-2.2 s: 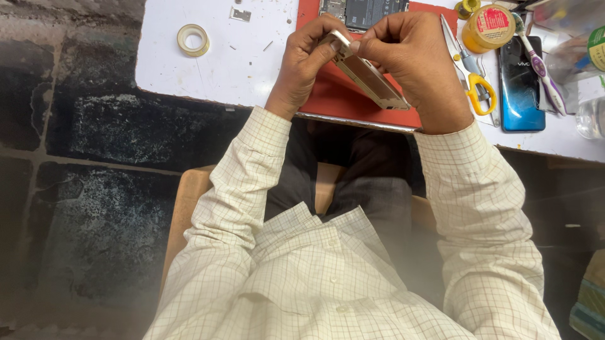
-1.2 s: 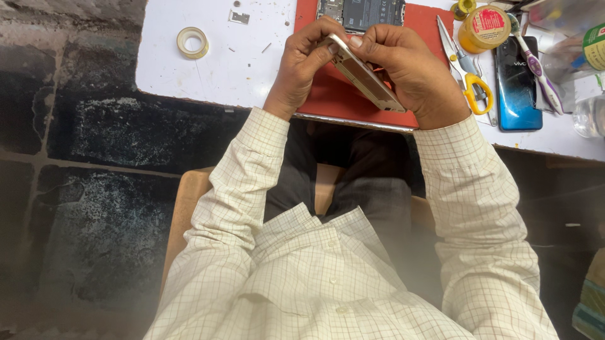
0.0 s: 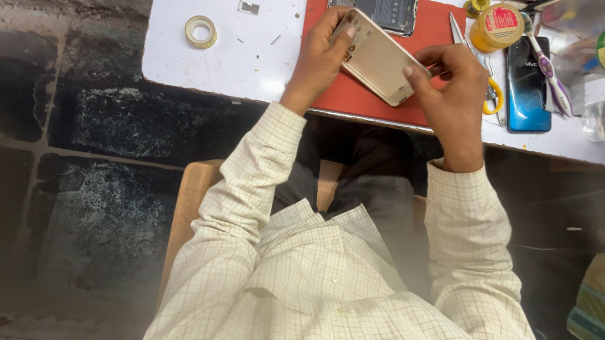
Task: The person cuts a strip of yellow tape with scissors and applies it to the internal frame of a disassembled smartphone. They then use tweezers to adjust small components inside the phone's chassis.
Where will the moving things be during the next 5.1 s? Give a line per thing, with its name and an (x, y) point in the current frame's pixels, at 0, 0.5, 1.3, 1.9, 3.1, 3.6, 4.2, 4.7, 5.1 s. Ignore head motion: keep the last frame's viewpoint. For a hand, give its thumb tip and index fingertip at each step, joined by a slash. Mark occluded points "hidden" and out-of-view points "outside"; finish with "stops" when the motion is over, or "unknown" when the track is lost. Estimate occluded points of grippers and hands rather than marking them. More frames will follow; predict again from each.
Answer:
gold phone back cover: (378, 58) (383, 58) (381, 60) (364, 46) (368, 58) (377, 65) (384, 70) stops
small piece of clear tape: (235, 101) (235, 101) hidden hidden (365, 49) (391, 53) (384, 49) stops
left hand: (353, 31)/(358, 19) (353, 36)/(351, 5) (360, 37)/(361, 23) (348, 24)/(358, 39) (362, 47)/(356, 51) (352, 50)/(347, 40) (347, 50)/(344, 51) stops
right hand: (407, 69)/(418, 57) (252, 124)/(251, 113) (235, 95)/(237, 98) (358, 49)/(366, 50) (368, 49)/(372, 50) (397, 54)/(399, 53) (391, 46)/(390, 49) stops

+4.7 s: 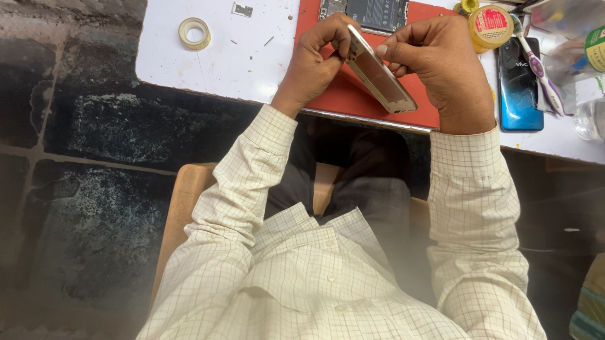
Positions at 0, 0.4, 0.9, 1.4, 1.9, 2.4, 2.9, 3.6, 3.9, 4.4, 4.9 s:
long thin metal side button: (268, 42) (268, 42) (268, 42) (268, 42) (268, 42) (268, 42) (268, 42) (328, 49) hidden hidden hidden
left hand: (343, 53)/(339, 54) (343, 54)/(339, 54) (345, 53)/(340, 54) (344, 53)/(341, 53) (351, 50)/(343, 37) (349, 62)/(340, 57) (272, 45)/(265, 36) (319, 50)/(312, 52) (340, 59)/(332, 57) (339, 59)/(334, 55) (334, 53)/(333, 51)
right hand: (383, 49)/(384, 52) (382, 51)/(382, 51) (378, 48)/(379, 50) (378, 43)/(383, 59) (405, 62)/(412, 51) (400, 67)/(400, 58) (394, 64)/(399, 57) (408, 51)/(415, 48) (372, 66)/(372, 59) (357, 60)/(361, 58) (355, 54)/(359, 55)

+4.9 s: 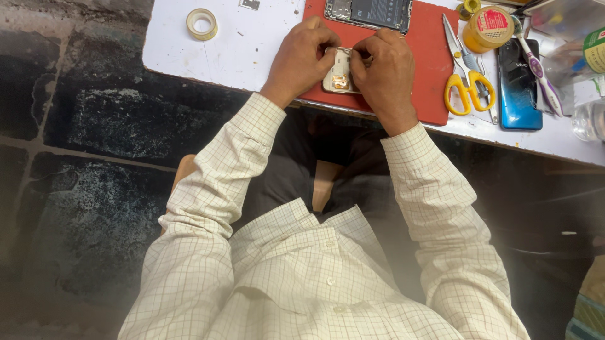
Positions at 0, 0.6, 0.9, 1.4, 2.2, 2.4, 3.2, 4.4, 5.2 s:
left hand: (334, 50)/(333, 48) (336, 50)/(333, 48) (335, 49)/(332, 47) (336, 49)/(332, 46) (334, 49)/(332, 47) (336, 48)/(333, 45) (337, 46)/(332, 45) (337, 42)/(331, 39) outside
right hand: (355, 51)/(359, 52) (350, 52)/(355, 54) (351, 50)/(356, 48) (349, 51)/(356, 50) (350, 52)/(357, 50) (347, 50)/(356, 49) (349, 49)/(356, 49) (353, 42)/(360, 43) (372, 31)/(373, 31)

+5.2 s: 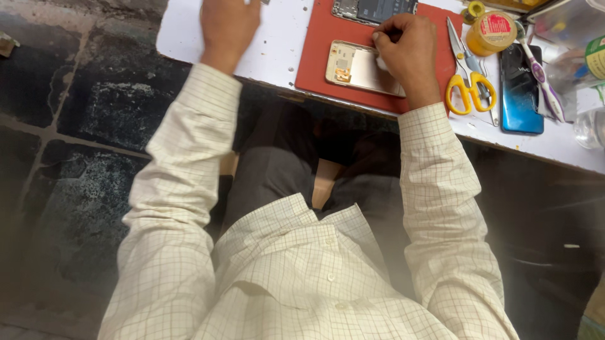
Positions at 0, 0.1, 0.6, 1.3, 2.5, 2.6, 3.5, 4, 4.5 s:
gold phone back cover: (370, 69) (370, 69) (370, 69) (370, 69) (366, 69) (366, 69) (369, 70) (384, 64) (385, 60)
left hand: outside (247, 8)/(241, 7) (248, 24)/(243, 25) (324, 52)/(319, 56) (348, 43)/(349, 39) (349, 42)/(350, 40) (353, 45)/(350, 44) (359, 44)/(356, 46) (355, 42)/(355, 43)
right hand: (378, 32)/(379, 32) (379, 33)/(380, 32) (381, 32)/(380, 32) (343, 62)/(344, 50) (368, 46)/(373, 46) (368, 47)/(373, 45) (371, 44)/(377, 41) (444, 56)/(445, 59) (446, 54)/(447, 57)

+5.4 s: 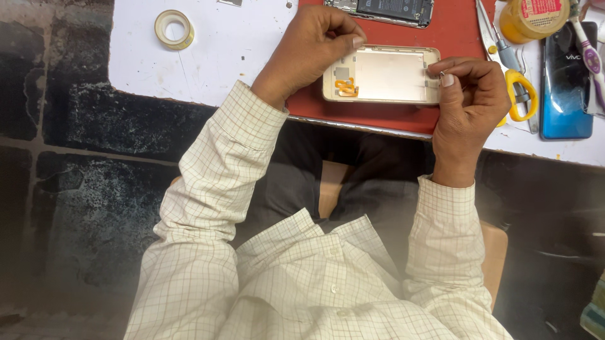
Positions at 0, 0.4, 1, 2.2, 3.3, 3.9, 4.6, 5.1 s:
left hand: (362, 40)/(361, 42) (346, 16)/(358, 15) (358, 30)/(361, 23) (370, 36)/(363, 39) (368, 35)/(363, 36) (362, 31)/(359, 29) (354, 35)/(348, 39) (350, 33)/(347, 39)
right hand: (444, 70)/(453, 74) (444, 69)/(448, 73) (443, 68)/(445, 72) (382, 40)/(377, 45) (395, 38)/(389, 47) (405, 36)/(402, 44) (426, 55)/(425, 56) (395, 47)/(395, 42)

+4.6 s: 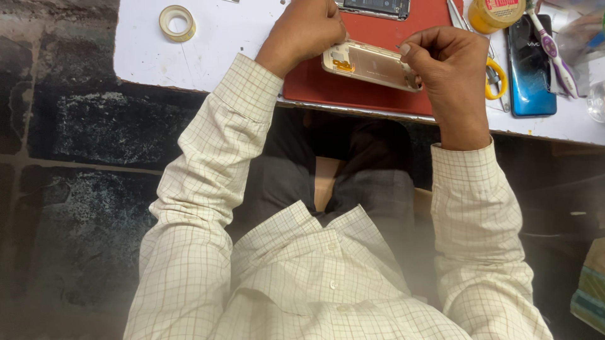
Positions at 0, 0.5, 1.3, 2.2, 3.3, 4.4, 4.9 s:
right hand: (404, 46)/(403, 48) (376, 42)/(376, 38) (365, 41)/(370, 39) (364, 42)/(367, 41) (365, 38)/(365, 34) (366, 38)/(370, 37) (381, 40)/(377, 33)

